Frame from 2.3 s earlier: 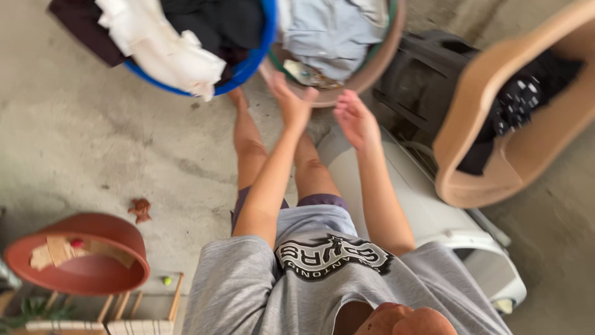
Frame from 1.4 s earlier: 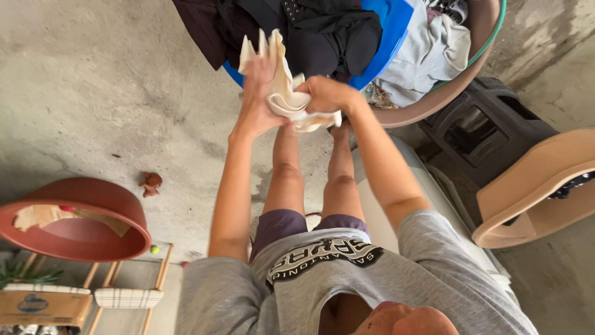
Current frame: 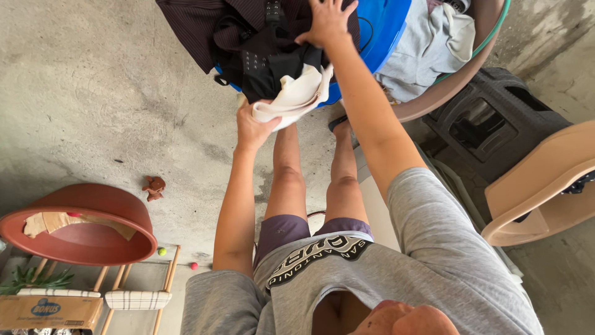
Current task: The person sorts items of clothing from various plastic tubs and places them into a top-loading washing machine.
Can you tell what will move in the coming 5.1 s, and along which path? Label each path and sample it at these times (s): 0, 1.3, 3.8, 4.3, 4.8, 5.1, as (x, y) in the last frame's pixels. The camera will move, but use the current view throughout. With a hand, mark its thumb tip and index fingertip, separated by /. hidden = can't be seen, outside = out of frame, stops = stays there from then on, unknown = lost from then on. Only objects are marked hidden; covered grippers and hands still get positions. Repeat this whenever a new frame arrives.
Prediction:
cream white garment: (296, 96) outside outside stops
dark maroon garment: (200, 28) (356, 30) outside stops
blue plastic basin: (316, 51) (297, 14) outside stops
left hand: (282, 116)/(276, 105) (249, 32)/(226, 27) (507, 243)/(564, 258) unknown
right hand: (303, 37)/(311, 5) (336, 48)/(356, 42) (454, 233)/(462, 229) (407, 203)/(420, 200) (387, 216)/(394, 211) (411, 251)/(413, 242)

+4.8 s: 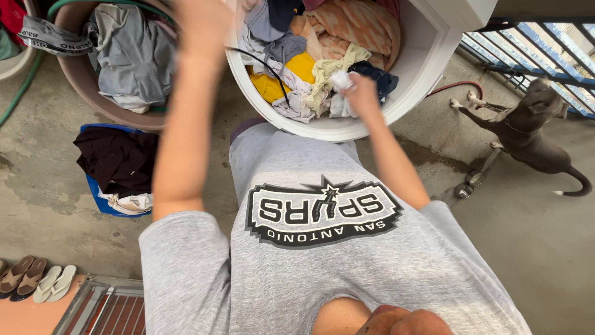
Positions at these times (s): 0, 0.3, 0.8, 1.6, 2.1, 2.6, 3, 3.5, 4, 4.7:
long white leggings: (342, 86) (383, 80) (441, 78) (353, 115) (345, 65) (369, 104) (244, 112) (134, 94) (167, 99) (167, 99)
pale yellow garment: (330, 74) (330, 74) (330, 74) (330, 74) (330, 74) (330, 74) (330, 74) (322, 69) (300, 99) (217, 87)
left hand: (268, 40)/outside (333, 81)/(328, 60) (316, 45)/(317, 36) (309, 99)/(310, 74) (278, 42)/(294, 43) (380, 139)/(394, 124) (167, 75)/(182, 85) (53, 148)/(45, 134) (298, 113)/(274, 61) (208, 84)/(182, 62)
right hand: (337, 92)/(344, 70) (380, 62)/(368, 56) (372, 63)/(376, 35) (346, 77)/(332, 70) (393, 62)/(396, 51) (318, 81)/(307, 75) (325, 116)/(307, 112) (312, 95)/(312, 83) (331, 77)/(326, 72) (339, 61)/(328, 58)

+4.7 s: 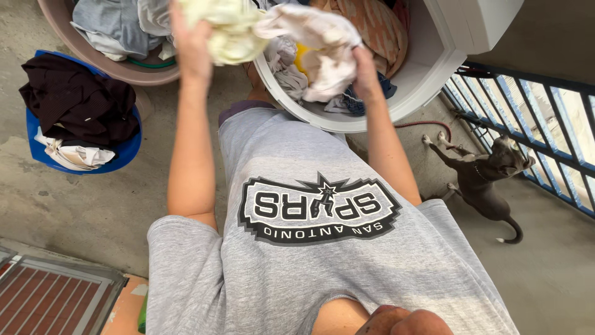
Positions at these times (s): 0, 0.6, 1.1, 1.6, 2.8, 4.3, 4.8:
pale yellow garment: (226, 28) (141, 44) stops
off-white stained garment: (321, 47) (333, 24) (339, 30) (346, 41) (324, 48) hidden (152, 22)
small pale lilac-white garment: (286, 70) (286, 70) (308, 69) (166, 28) (185, 40) stops
white underwear: hidden (336, 102) (336, 102) (336, 102) (336, 102) (328, 78) (356, 51)
left hand: (205, 27)/outside (243, 25)/(233, 12) (278, 70)/(281, 54) (239, 43)/outside (290, 72)/(292, 36) unknown
right hand: (346, 50)/(337, 43) (319, 48)/(325, 45) (354, 41)/(352, 41) (351, 42)/(350, 36) (345, 65)/(335, 39) (311, 98)/(311, 94) (385, 72)/(392, 61)

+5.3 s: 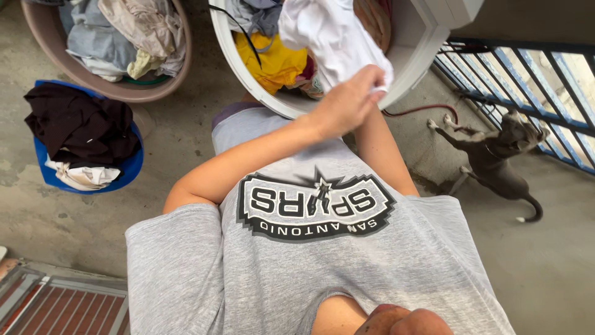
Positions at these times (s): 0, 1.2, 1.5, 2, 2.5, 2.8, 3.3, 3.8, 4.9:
white underwear: (333, 45) (52, 42) (76, 1) (76, 1) (76, 1) (76, 1) hidden hidden hidden
mint and orange patterned garment: (313, 87) (306, 91) (255, 57) (124, 13) (124, 13) (124, 13) (124, 13) (124, 13) hidden
white garment with yellow mark: hidden hidden hidden (263, 13) (357, 36) (284, 51) (104, 82) (190, 22) (190, 22)
small white garment: hidden hidden hidden hidden hidden hidden (275, 10) outside (344, 24)
left hand: (383, 95)/(379, 83) (154, 29)/(104, 8) (275, 91)/(259, 50) (234, 60)/(194, 23) (363, 84)/(370, 73) (252, 49)/(251, 45) (53, 82)/(60, 71) (243, 39)/outside outside
right hand: (329, 52)/(324, 38) (313, 98)/(314, 97) (296, 72)/(286, 73) (272, 2)/(262, 7) (326, 8)/outside (292, 71)/(286, 51) outside/(281, 0) outside (409, 9)/(398, 10)

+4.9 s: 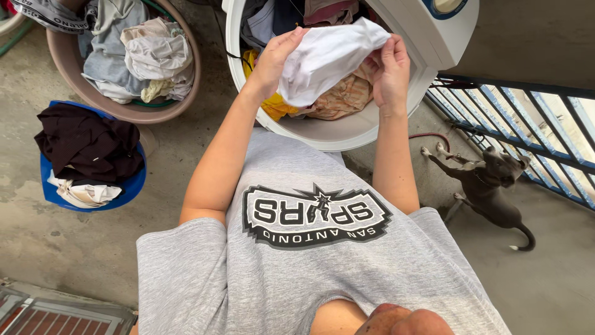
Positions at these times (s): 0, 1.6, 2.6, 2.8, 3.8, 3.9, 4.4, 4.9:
small white garment: (327, 58) (150, 62) stops
pink garment: (330, 11) (330, 11) (353, 125) (304, 122) (280, 178) (245, 167) (229, 188) (159, 110)
left hand: (299, 31)/(317, 34) (283, 19)/(296, 26) (321, 106)/(316, 72) (284, 131)/(301, 113) (210, 179)/(208, 174) (218, 187)/(215, 189) (220, 179)/(215, 188) (158, 116)/(142, 121)
right hand: (389, 40)/(380, 40) outside/(365, 2) (414, 123)/(370, 104) (361, 104)/(370, 81) (291, 178)/(275, 172) (278, 144)/(260, 138) (292, 69)/(292, 60) unknown

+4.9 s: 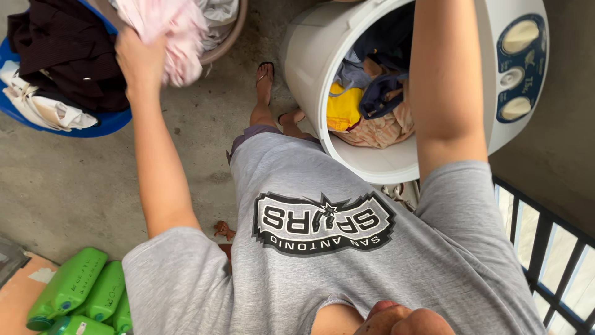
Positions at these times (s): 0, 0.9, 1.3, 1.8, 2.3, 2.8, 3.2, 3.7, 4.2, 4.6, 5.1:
pink garment: (169, 33) (202, 10) stops
navy bra: (383, 95) (351, 81) (247, 71) (64, 151) (104, 115) stops
slate blue garment with orange logo: hidden outside outside outside outside outside (397, 79) (322, 76) (237, 106) (258, 146) (242, 113)
lavender grey garment: (353, 74) (353, 74) (353, 74) (353, 74) (353, 74) (353, 74) (353, 74) outside (448, 57) (248, 93) (259, 55)
left hand: (164, 39)/(140, 35) (340, 123)/(355, 52) (212, 82)/(193, 62) (42, 143)/(34, 171) (237, 51)/(203, 29) (340, 73)/(327, 27) (394, 93)/(392, 65) (313, 80)/(311, 65) (234, 120)/(234, 92) (275, 110)/(253, 83) (237, 82)/(215, 62)

